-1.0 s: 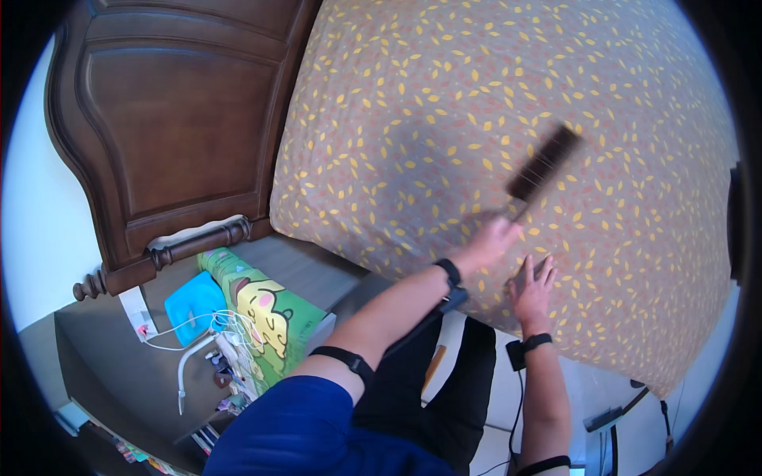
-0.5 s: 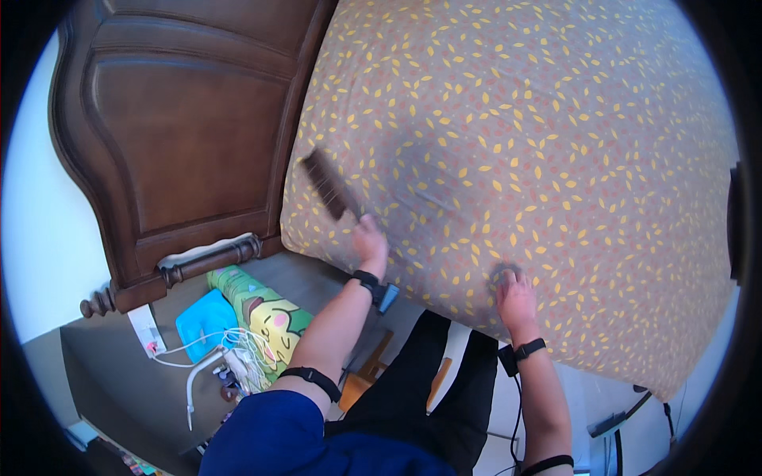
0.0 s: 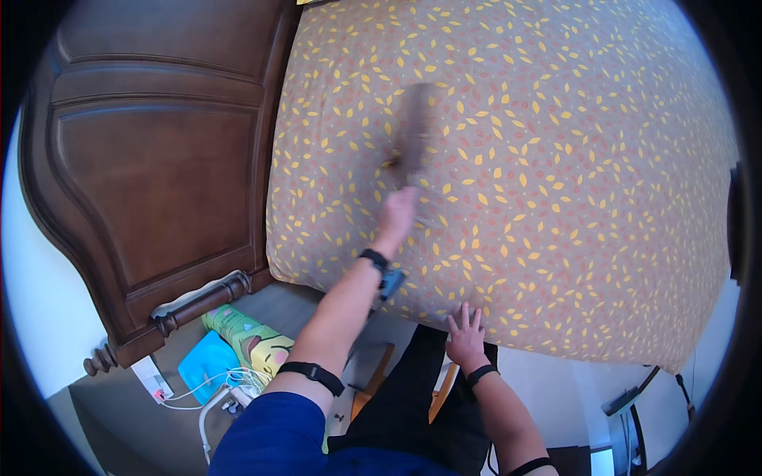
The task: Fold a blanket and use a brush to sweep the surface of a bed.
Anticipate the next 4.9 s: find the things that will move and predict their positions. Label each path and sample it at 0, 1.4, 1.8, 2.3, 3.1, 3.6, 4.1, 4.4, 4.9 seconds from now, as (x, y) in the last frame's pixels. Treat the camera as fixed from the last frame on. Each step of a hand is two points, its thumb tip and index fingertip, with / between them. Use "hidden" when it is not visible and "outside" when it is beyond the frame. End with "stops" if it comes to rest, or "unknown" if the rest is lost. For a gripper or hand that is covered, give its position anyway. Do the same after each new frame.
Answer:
brown long-handled bed brush: (412, 140) (473, 189) (591, 271) (585, 374) (657, 320) (645, 382) (681, 262) (669, 364) (695, 271)
left hand: (409, 197)/(413, 206) (462, 253)/(456, 274) (541, 303)/(521, 305) (568, 359)/(557, 351) (633, 343)/(626, 339) (637, 374)/(625, 376) (670, 281)/(662, 296) (662, 369)/(652, 380) (682, 304)/(670, 319)
right hand: (449, 342)/(452, 317) (522, 347)/(544, 325) (488, 389)/(496, 384) (507, 402)/(509, 407) (561, 419)/(554, 421) (612, 392)/(606, 396) (648, 374)/(650, 369) (658, 367)/(665, 357) (654, 372)/(653, 371)

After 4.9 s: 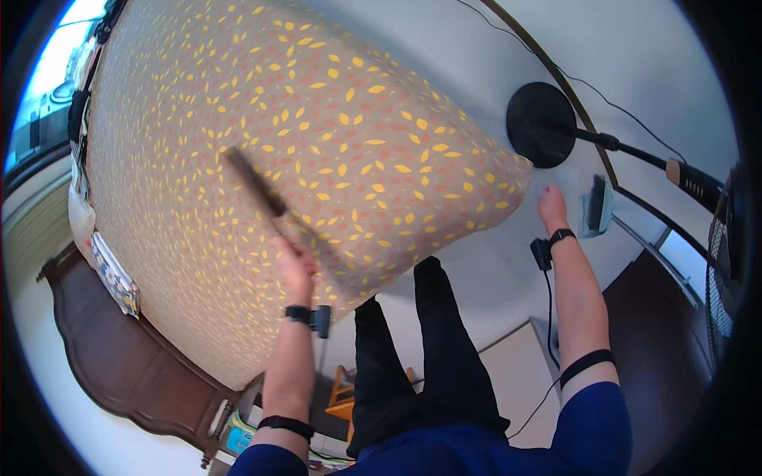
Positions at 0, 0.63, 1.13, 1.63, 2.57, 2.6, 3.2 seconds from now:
brown long-handled bed brush: (260, 193) (274, 218) (275, 264) (288, 381) (217, 347) (224, 360) (191, 317)
left hand: (284, 240)/(309, 256) (289, 277)/(298, 286) (296, 311)/(313, 312) (299, 373)/(302, 370) (233, 350)/(242, 348) (238, 360)/(246, 358) (212, 333)/(219, 330)
right hand: (543, 196)/(542, 194) (385, 243)/(376, 215) (424, 261)/(419, 238) (313, 310)/(305, 296) (268, 323)/(261, 306) (270, 326)/(263, 309) (259, 334)/(245, 319)

